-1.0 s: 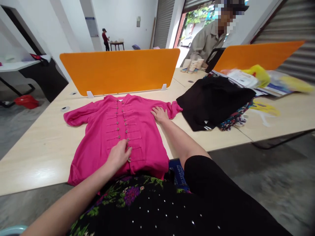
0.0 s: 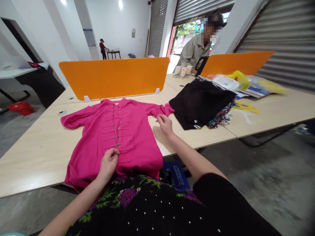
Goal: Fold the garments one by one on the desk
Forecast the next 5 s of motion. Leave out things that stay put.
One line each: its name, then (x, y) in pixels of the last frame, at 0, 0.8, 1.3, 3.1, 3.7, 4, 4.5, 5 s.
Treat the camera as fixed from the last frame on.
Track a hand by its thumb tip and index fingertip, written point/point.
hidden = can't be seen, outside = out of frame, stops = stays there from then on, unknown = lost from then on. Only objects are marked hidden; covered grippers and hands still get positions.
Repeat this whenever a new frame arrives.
left hand: (117, 155)/(118, 155) (119, 176)/(125, 170) (109, 175)/(114, 174) (82, 109)/(79, 108) (100, 106)/(98, 108) (109, 108)/(108, 108) (119, 110)/(117, 112) (119, 108)/(116, 108)
right hand: (158, 117)/(156, 118) (156, 166)/(155, 162) unknown

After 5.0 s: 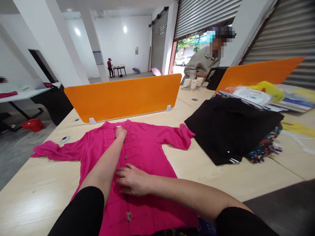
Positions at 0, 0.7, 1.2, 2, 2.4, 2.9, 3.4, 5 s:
pink buttoned shirt: (129, 165) (125, 165) (123, 173) (126, 171) (129, 169) (124, 175) (126, 175) (126, 173)
left hand: (127, 129)/(124, 129) (119, 125)/(120, 125) (113, 142)/(111, 136) (124, 169)/(123, 157) (124, 169)/(124, 156) (126, 175)/(132, 166) (114, 162)/(115, 155) (56, 131)/(57, 134)
right hand: (120, 193)/(118, 186) (129, 172)/(127, 163) (129, 180)/(124, 165) (181, 127)/(182, 128) (180, 122)/(187, 124) (141, 119)/(138, 121) (142, 149)/(142, 142) (139, 152)/(137, 145)

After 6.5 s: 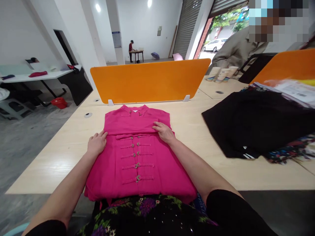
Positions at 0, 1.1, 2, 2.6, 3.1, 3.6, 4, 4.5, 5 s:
pink buttoned shirt: (136, 148) (137, 146) (137, 152) (137, 156) (136, 179) (135, 177) (136, 171) (134, 153) (135, 129)
left hand: (106, 138)/(108, 133) (107, 200)/(103, 191) (105, 214)/(106, 202) (99, 220)/(102, 212) outside/(64, 216) outside/(63, 214) (64, 228)/(67, 204) (73, 160)/(73, 156) (103, 119)/(102, 121)

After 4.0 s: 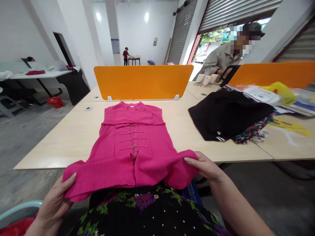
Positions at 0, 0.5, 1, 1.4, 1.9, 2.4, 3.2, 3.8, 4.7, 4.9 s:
pink buttoned shirt: (133, 144) (132, 129) (132, 119) (131, 120) (134, 141) (136, 141) (136, 139) (134, 139) (119, 143) (118, 144)
left hand: (79, 175)/(78, 165) (84, 132)/(83, 129) (105, 110)/(103, 112) (104, 123)/(101, 124) (99, 138)/(98, 139) (122, 122)/(122, 118) (122, 126)/(121, 121) (119, 149)/(117, 139) unknown
right hand: (184, 159)/(179, 161) (174, 115)/(173, 118) (161, 108)/(162, 109) (159, 122)/(161, 119) (166, 131)/(165, 126) (155, 113)/(153, 113) (162, 123)/(163, 119) (159, 132)/(159, 132) (115, 125)/(114, 121) (122, 120)/(120, 115)

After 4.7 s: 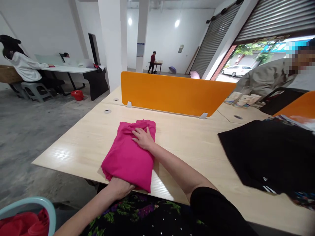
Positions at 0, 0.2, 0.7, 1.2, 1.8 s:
pink buttoned shirt: (131, 154) (130, 154) (129, 153) (127, 163) (123, 173)
right hand: (132, 136)/(131, 130) (139, 130)/(138, 125) (136, 122)/(138, 118) (151, 138)/(155, 137) (134, 159)/(134, 151)

